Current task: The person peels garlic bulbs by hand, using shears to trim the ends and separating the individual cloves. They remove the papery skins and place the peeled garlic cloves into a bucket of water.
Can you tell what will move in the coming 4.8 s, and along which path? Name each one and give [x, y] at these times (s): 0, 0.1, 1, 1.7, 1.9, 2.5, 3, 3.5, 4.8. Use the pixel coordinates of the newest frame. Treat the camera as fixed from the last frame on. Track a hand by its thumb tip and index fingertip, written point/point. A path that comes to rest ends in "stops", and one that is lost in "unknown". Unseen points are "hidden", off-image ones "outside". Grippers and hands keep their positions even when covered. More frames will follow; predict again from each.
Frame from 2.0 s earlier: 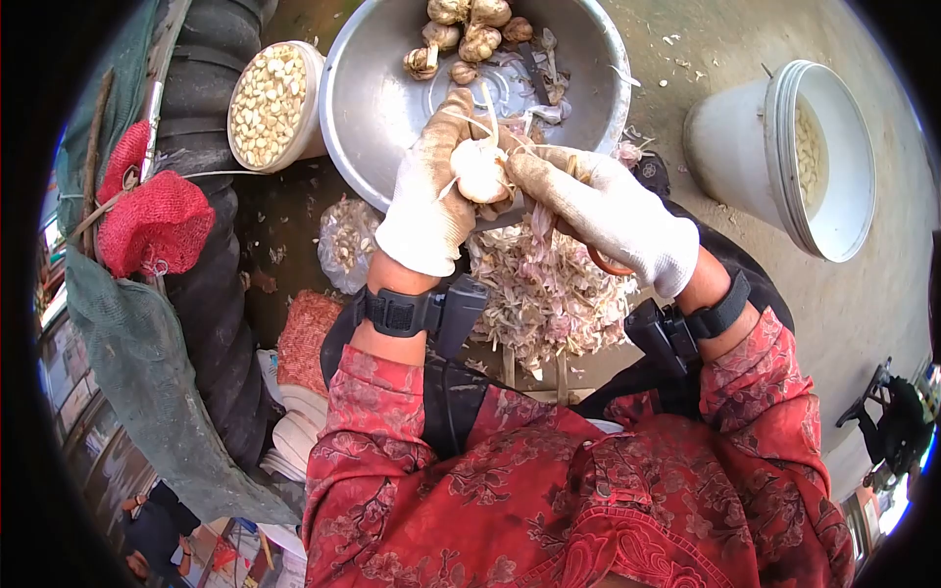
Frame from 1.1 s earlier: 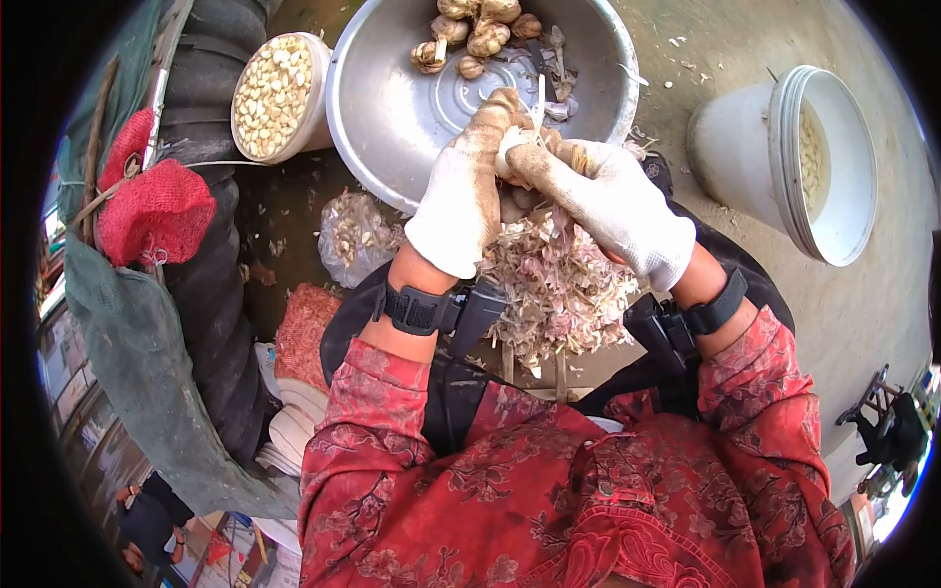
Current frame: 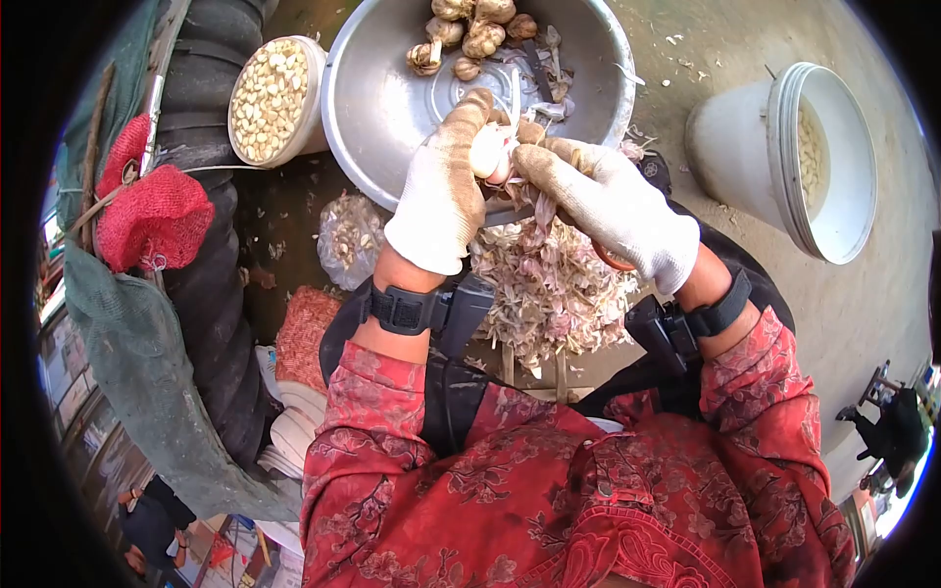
partly peeled garlic bulb with stem: [494, 151] [495, 154] [510, 152] [446, 134] [424, 137] [397, 142] [402, 157] [408, 153] [431, 154]
red-handled shears: [597, 244] [601, 245] hidden hidden [581, 206] [564, 145] [548, 96] stops
left hand: [482, 111]/[504, 117] [478, 101]/[511, 124] [488, 106]/[518, 119] [407, 99]/[466, 90] [384, 105]/[429, 90] [396, 153]/[391, 124] [398, 138]/[406, 113] [392, 127]/[417, 112] [394, 112]/[424, 108]
right hand: [528, 155]/[502, 158] [526, 161]/[504, 172] [509, 186]/[506, 196] [506, 161]/[523, 175] [491, 126]/[509, 140] [435, 111]/[457, 114] [408, 146]/[427, 152] [407, 133]/[435, 162] [435, 151]/[460, 136]

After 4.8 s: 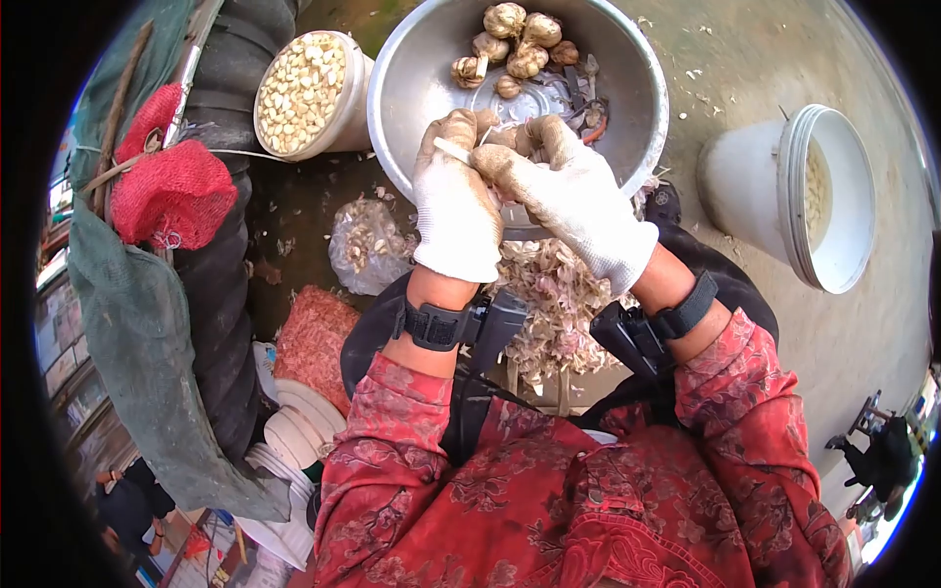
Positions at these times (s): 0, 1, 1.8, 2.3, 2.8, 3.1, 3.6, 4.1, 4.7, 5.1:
partly peeled garlic bulb with stem: [485, 165] [483, 165] [499, 176] [497, 187] [498, 192] [488, 183] [493, 199] [564, 266] [627, 474] [631, 519]
handful of peeled garlic cloves: hidden hidden [533, 180] [540, 176] [547, 172] [555, 189] [749, 169] hidden hidden hidden
left hand: [453, 119]/[481, 119] [482, 145]/[481, 113] [475, 119]/[492, 112] [467, 108]/[485, 112] [466, 112]/[498, 131] [460, 113]/[493, 116] [467, 125]/[505, 138] [561, 177]/[591, 201] [641, 450]/[665, 395] [610, 493]/[652, 497]
right hand: [493, 162]/[511, 151] [542, 114]/[528, 142] [519, 138]/[521, 161] [497, 174]/[518, 175] [516, 166]/[511, 164] [548, 144]/[520, 153] [770, 124]/[742, 126] [846, 271]/[812, 273] [670, 482]/[631, 464] [670, 558]/[655, 515]

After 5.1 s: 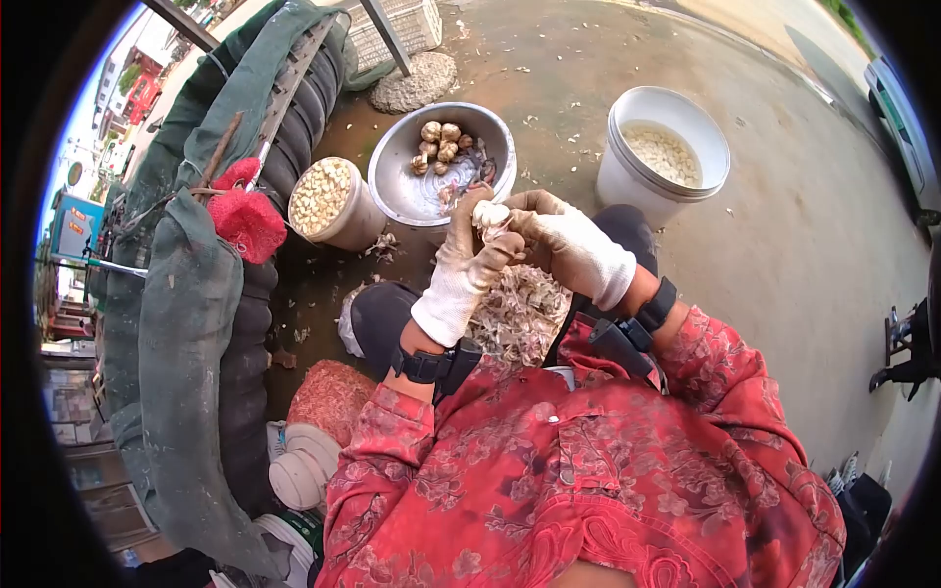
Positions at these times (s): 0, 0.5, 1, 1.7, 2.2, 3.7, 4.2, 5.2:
partly peeled garlic bulb with stem: [491, 219] [490, 270] [486, 271] [482, 275] [480, 270] [494, 275] [481, 269] [493, 288]
handful of peeled garlic cloves: hidden hidden hidden hidden hidden [513, 254] [633, 153] hidden
left hand: [490, 239]/[486, 193] [509, 281]/[487, 248] [508, 278]/[488, 254] [496, 292]/[477, 246] [483, 289]/[476, 254] [503, 279]/[502, 258] [491, 281]/[487, 254] [508, 295]/[505, 272]
right hand: [518, 212]/[498, 205] [492, 276]/[505, 265] [498, 252]/[498, 266] [492, 268]/[490, 266] [503, 256]/[500, 268] [518, 225]/[499, 252] [636, 126]/[627, 139] [506, 269]/[509, 267]

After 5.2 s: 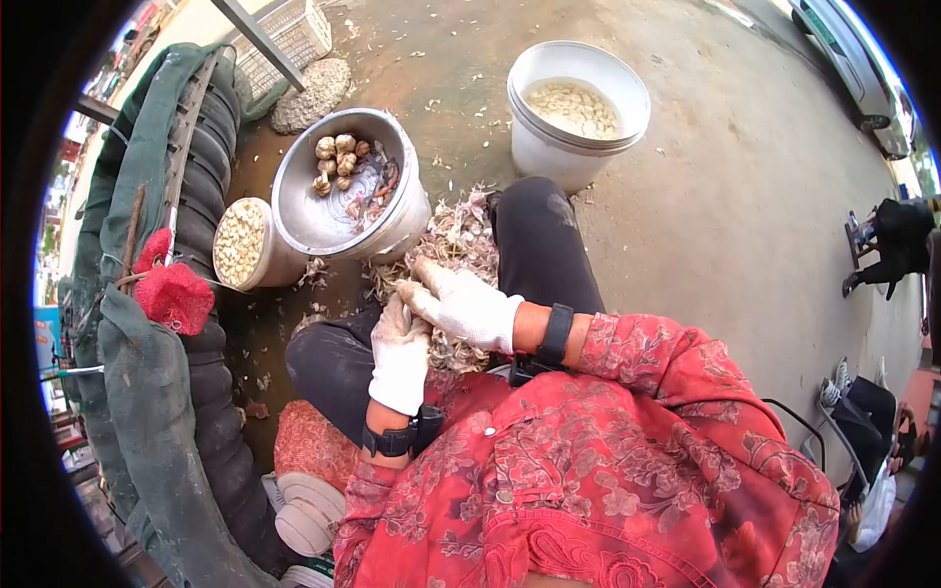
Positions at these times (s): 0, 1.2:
right hand: [410, 293]/[417, 286] [427, 306]/[434, 327]

